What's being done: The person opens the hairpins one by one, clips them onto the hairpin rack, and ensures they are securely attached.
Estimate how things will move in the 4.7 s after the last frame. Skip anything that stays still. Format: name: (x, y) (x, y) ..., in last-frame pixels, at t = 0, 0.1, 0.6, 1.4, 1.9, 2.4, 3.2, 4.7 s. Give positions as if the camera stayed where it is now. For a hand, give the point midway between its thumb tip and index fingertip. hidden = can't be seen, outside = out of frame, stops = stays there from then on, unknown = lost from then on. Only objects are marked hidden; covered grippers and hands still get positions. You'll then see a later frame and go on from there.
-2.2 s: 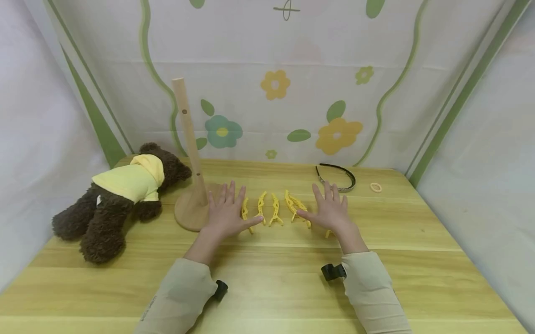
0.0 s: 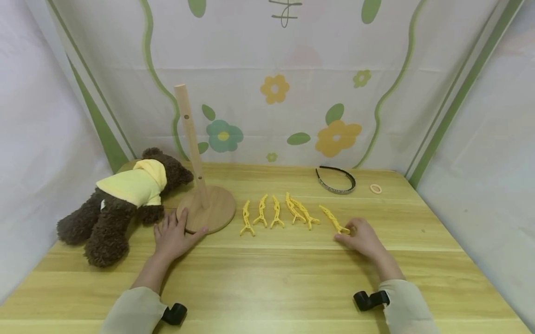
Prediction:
yellow hair clip: (334, 220) (335, 219) (335, 215) (278, 172) (236, 177) (216, 184) (200, 188) (204, 190)
right hand: (342, 234) (344, 234) (350, 222) (292, 179) (250, 180) (230, 189) (213, 194) (248, 178)

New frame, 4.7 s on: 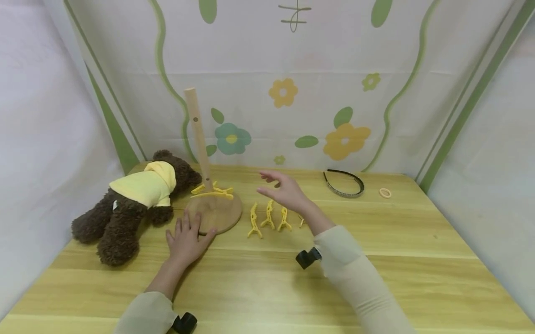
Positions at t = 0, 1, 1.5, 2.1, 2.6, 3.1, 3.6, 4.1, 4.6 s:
yellow hair clip: (310, 213) (310, 213) (312, 214) (316, 213) (322, 205) (300, 191) (254, 182) (222, 178) (212, 178)
right hand: (256, 181) (322, 213) (318, 227) (328, 223) (336, 211) (314, 196) (269, 187) (236, 181) (226, 180)

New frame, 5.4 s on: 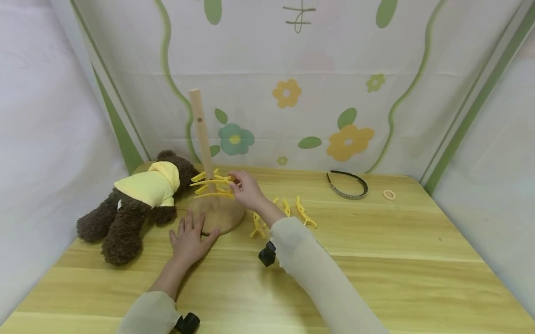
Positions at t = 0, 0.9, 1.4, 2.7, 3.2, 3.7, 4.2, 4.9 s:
yellow hair clip: (303, 212) (303, 212) (303, 212) (305, 212) (306, 212) (307, 199) (285, 183) (234, 169)
right hand: (226, 179) (279, 181) (307, 205) (313, 222) (319, 215) (321, 204) (301, 186) (249, 168)

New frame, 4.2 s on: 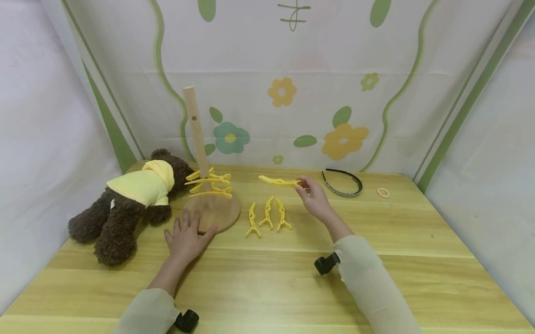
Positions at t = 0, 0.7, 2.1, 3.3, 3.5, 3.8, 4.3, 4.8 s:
yellow hair clip: (280, 182) (228, 168) (207, 166) stops
right hand: (296, 184) (244, 166) (219, 163) (287, 193) (291, 202) (288, 216) (293, 222) (293, 226)

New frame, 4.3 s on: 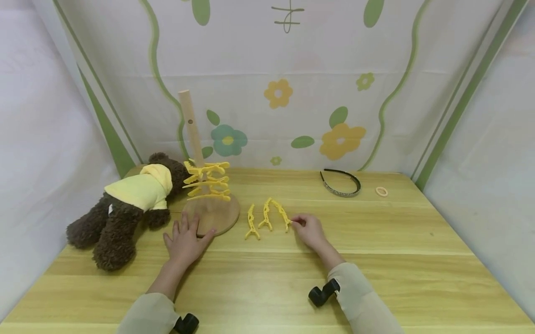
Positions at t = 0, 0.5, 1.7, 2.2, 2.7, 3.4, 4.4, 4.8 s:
yellow hair clip: (283, 214) (285, 214) (285, 168) (263, 153) (233, 151) (203, 153) stops
right hand: (291, 223) (292, 226) (298, 175) (280, 156) (247, 153) (217, 155) (213, 154) (221, 149)

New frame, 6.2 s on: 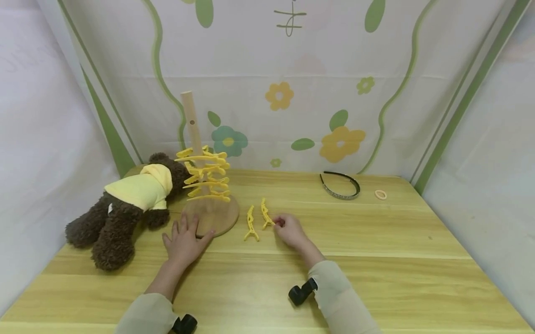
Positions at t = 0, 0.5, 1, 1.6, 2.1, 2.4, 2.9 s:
yellow hair clip: (266, 213) (271, 217) (277, 210) (284, 177) (267, 149) (249, 144) (216, 143)
right hand: (274, 227) (278, 228) (288, 216) (299, 182) (285, 151) (269, 143) (236, 142)

